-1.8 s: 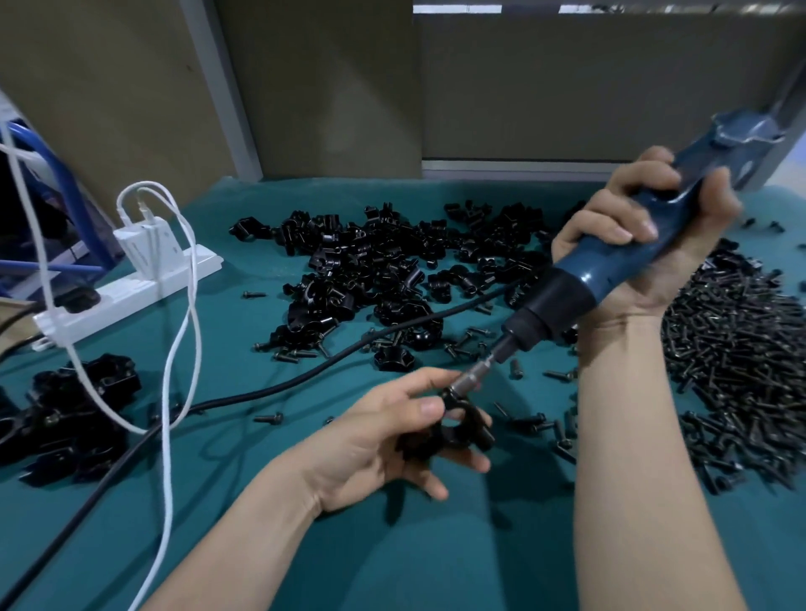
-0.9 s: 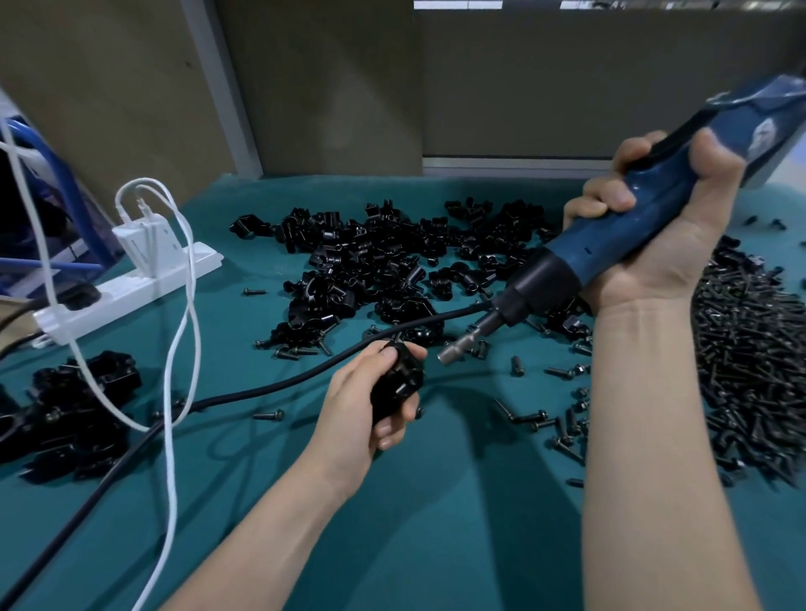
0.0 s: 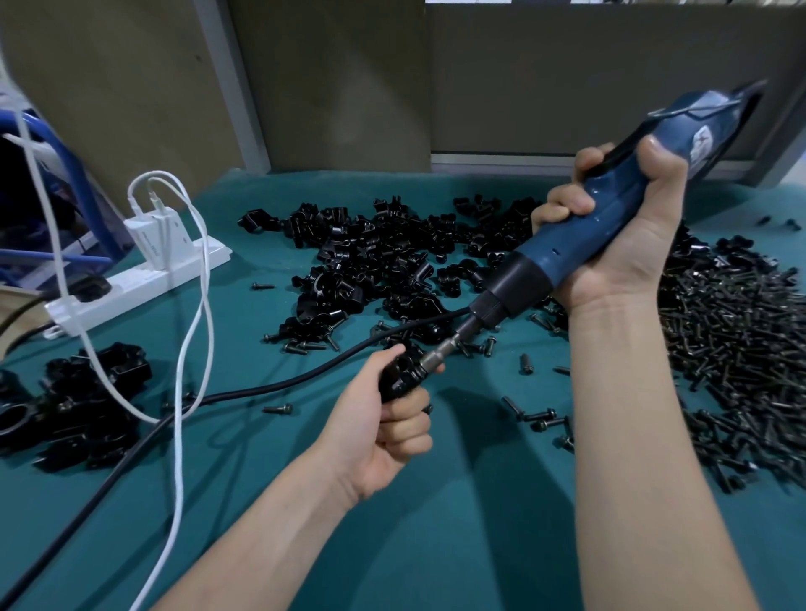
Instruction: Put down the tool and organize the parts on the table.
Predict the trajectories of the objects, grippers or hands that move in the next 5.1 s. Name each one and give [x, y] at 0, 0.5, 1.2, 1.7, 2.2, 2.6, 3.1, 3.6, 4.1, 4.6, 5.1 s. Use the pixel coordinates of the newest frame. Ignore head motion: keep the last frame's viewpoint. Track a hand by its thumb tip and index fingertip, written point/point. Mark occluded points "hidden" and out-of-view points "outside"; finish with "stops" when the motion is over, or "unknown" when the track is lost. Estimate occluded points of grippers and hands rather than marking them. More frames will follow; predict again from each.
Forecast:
blue electric screwdriver: [592, 227] [587, 234] [590, 235] [592, 233] [594, 231] [595, 229] [595, 235] [544, 291] [518, 385] [506, 398] [520, 404]
assembled black clamp: [403, 375] [417, 385] hidden hidden hidden [414, 378] [422, 386] [248, 395] outside outside hidden
left hand: [408, 346]/[428, 369] [418, 367]/[452, 384] unknown
right hand: [625, 145]/[603, 158] [641, 152]/[600, 156] [638, 142]/[597, 140] unknown

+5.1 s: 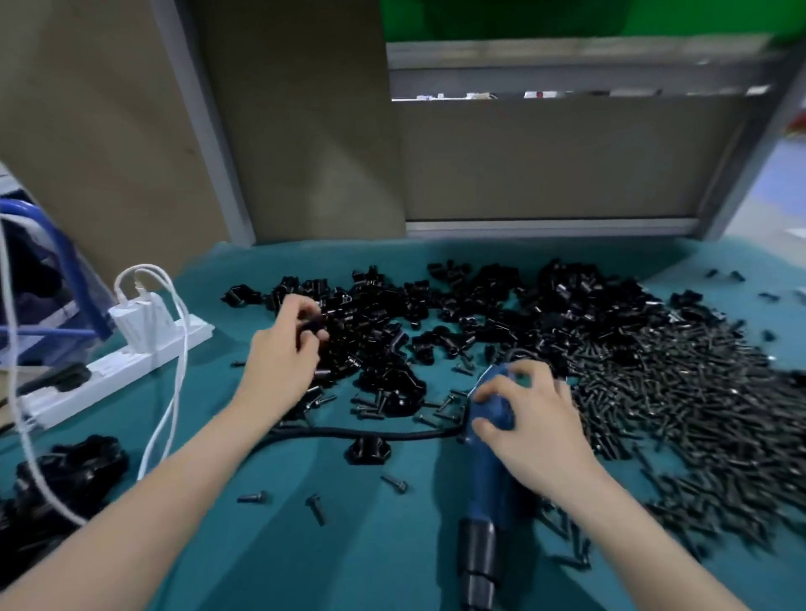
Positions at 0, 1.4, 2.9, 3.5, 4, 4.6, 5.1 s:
small black clamp half: [311, 328] [348, 371] [361, 388] [360, 383] [419, 413] [430, 422] [444, 433]
black clamp body with mount: hidden hidden hidden [558, 281] [516, 398] [504, 412] [485, 429]
left hand: [302, 331]/[319, 318] [352, 378]/[351, 344] [358, 381]/[360, 352] [356, 384]/[363, 356] [401, 401]/[433, 389] [414, 410]/[446, 405] [434, 427]/[455, 407]
right hand: [471, 413]/[470, 393] [475, 289]/[471, 290] [517, 290]/[514, 260] [554, 275]/[550, 268] [516, 398]/[503, 365] [494, 425]/[489, 395] [473, 438]/[473, 412]

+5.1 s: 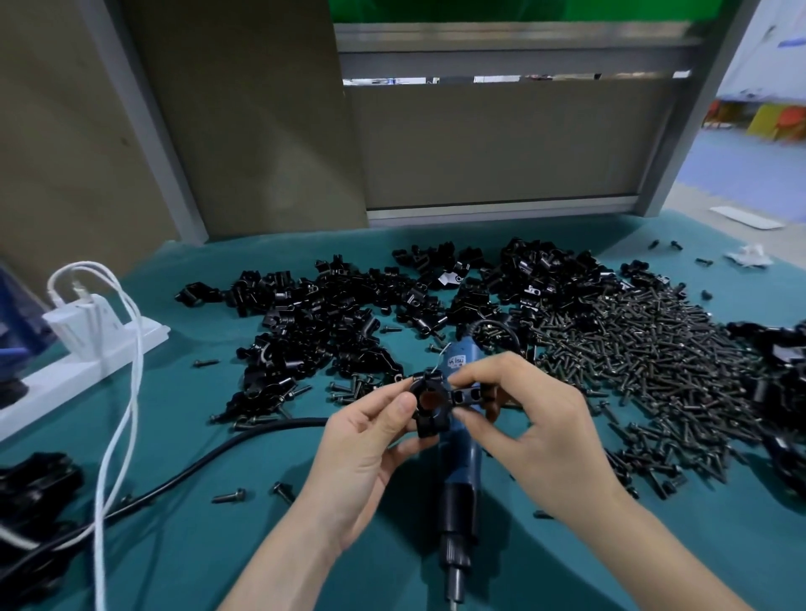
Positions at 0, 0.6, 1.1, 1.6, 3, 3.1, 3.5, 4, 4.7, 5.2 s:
small black clamp half: [426, 403] [424, 401] [427, 387] [439, 406] [428, 385] [430, 387] [421, 397] [401, 411] [423, 425] [409, 421]
black clamp body with mount: [466, 396] [464, 405] [457, 405] [457, 410] [449, 391] [451, 393] [443, 404] [404, 437] [425, 454] [420, 452]
dark metal screw: hidden hidden hidden hidden hidden hidden hidden [555, 414] [491, 390] [413, 413]
left hand: [416, 398]/[435, 378] [429, 398]/[436, 380] [435, 415]/[427, 357] [460, 424]/[451, 350] [454, 418]/[438, 381] [453, 419]/[437, 369] [458, 429]/[440, 378] [406, 426]/[405, 405] [429, 439]/[446, 416] [425, 436]/[438, 412]
right hand: [455, 406]/[452, 380] [453, 410]/[452, 391] [454, 397]/[460, 403] [460, 417]/[446, 367] [452, 418]/[461, 381] [449, 420]/[461, 383] [443, 434]/[452, 397] [575, 407]/[551, 407] [511, 387]/[499, 384] [426, 415]/[415, 415]

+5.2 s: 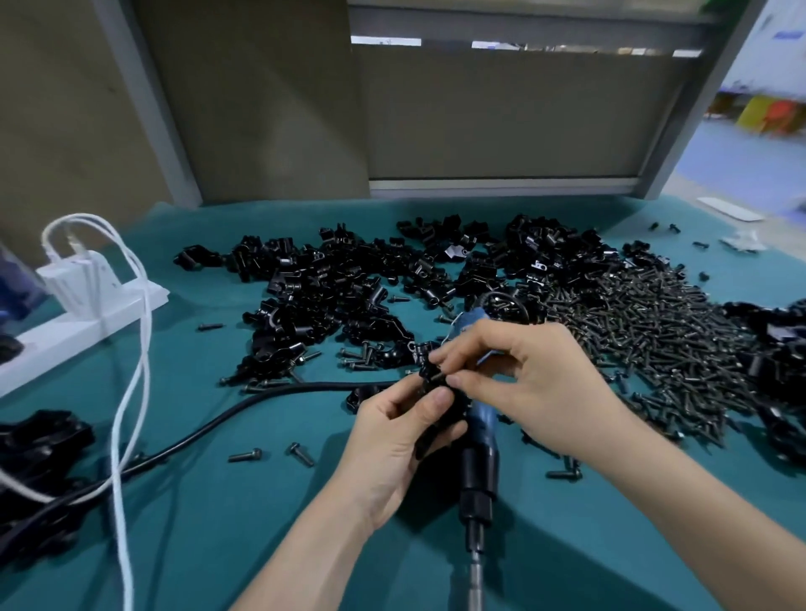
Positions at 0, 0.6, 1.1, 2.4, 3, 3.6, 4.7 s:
blue electric screwdriver: [479, 428] [479, 428] [479, 428] [470, 416] [530, 290] [501, 276] [550, 231]
small black clamp half: [435, 382] [445, 387] [442, 388] [407, 391] [396, 390] [396, 389] [396, 396]
black clamp body with mount: [446, 412] [456, 412] [451, 407] [403, 412] [393, 406] [392, 405] [399, 410]
dark metal screw: [440, 374] [452, 377] [440, 382] [412, 381] [396, 383] [399, 382] hidden
left hand: [452, 396]/[462, 374] [469, 404]/[473, 378] [470, 403]/[471, 372] [443, 390]/[428, 363] [455, 399]/[428, 382] [438, 393]/[422, 379] [446, 406]/[430, 400]
right hand: [451, 377]/[444, 375] [459, 367]/[453, 364] [437, 372]/[450, 376] [435, 368]/[493, 353] [546, 182]/[511, 205] [546, 173]/[489, 183] [572, 142]/[548, 170]

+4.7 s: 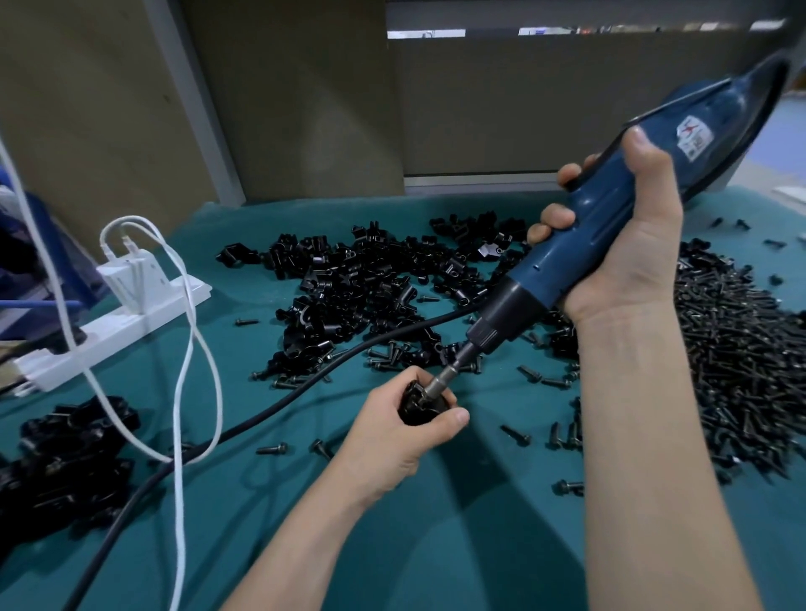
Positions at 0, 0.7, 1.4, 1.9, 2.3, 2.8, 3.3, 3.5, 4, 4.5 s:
blue electric screwdriver: [586, 233] [587, 226] [573, 228] [566, 233] [567, 235] [571, 236] [616, 254] [610, 258] [582, 274] [495, 341]
small black clamp half: [417, 401] [416, 399] [417, 400] [416, 401] [417, 401] [418, 406] [435, 482] [431, 480] [400, 397] [399, 377]
black clamp body with mount: [419, 415] [417, 412] [417, 414] [416, 415] [416, 415] [413, 417] [413, 483] [406, 479] [377, 421] [384, 408]
left hand: [467, 414]/[451, 407] [450, 413]/[442, 411] [449, 411]/[442, 410] [449, 410]/[442, 410] [451, 411]/[446, 410] [457, 416]/[447, 415] [457, 451]/[462, 467] [465, 462]/[478, 474] [395, 355]/[431, 371] [388, 354]/[416, 367]
right hand: [613, 136]/[585, 167] [616, 137]/[581, 146] [599, 142]/[567, 151] [593, 143]/[561, 155] [595, 148]/[565, 161] [609, 150]/[560, 159] [666, 153]/[592, 148] [669, 172]/[602, 149] [612, 202]/[559, 216] [489, 278]/[498, 304]

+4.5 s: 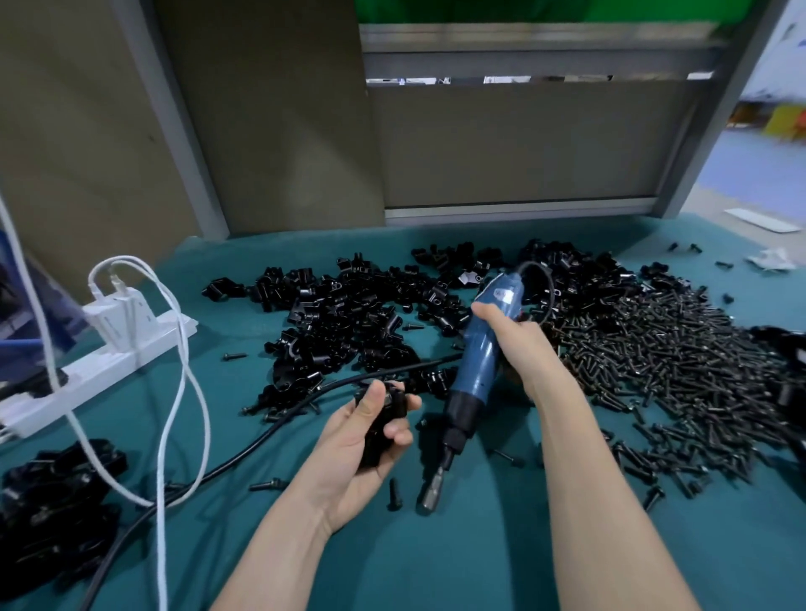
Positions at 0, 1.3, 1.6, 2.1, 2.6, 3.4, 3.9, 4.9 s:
blue electric screwdriver: [479, 365] [466, 392] [466, 392] [475, 382] [499, 281] [502, 269] [500, 275] [495, 285]
small black clamp half: [390, 406] [372, 395] [373, 395] [373, 398] [368, 404] [377, 431] [378, 434] [378, 439]
black clamp body with mount: [377, 437] [365, 435] [359, 430] [361, 432] [357, 435] [361, 445] stops
dark metal screw: hidden [382, 374] [382, 374] [384, 383] [378, 389] [393, 425] [396, 426] hidden
left hand: [380, 384]/[406, 395] [387, 394]/[407, 387] [375, 370]/[397, 376] [367, 374]/[400, 389] [355, 367]/[379, 384] [378, 397]/[375, 418] [382, 400]/[383, 419] [383, 397]/[388, 421]
right hand: [471, 306]/[480, 330] [369, 362]/[386, 350] [407, 351]/[377, 358] [449, 356]/[496, 370] [486, 227]/[479, 223] [507, 207]/[493, 225] stops

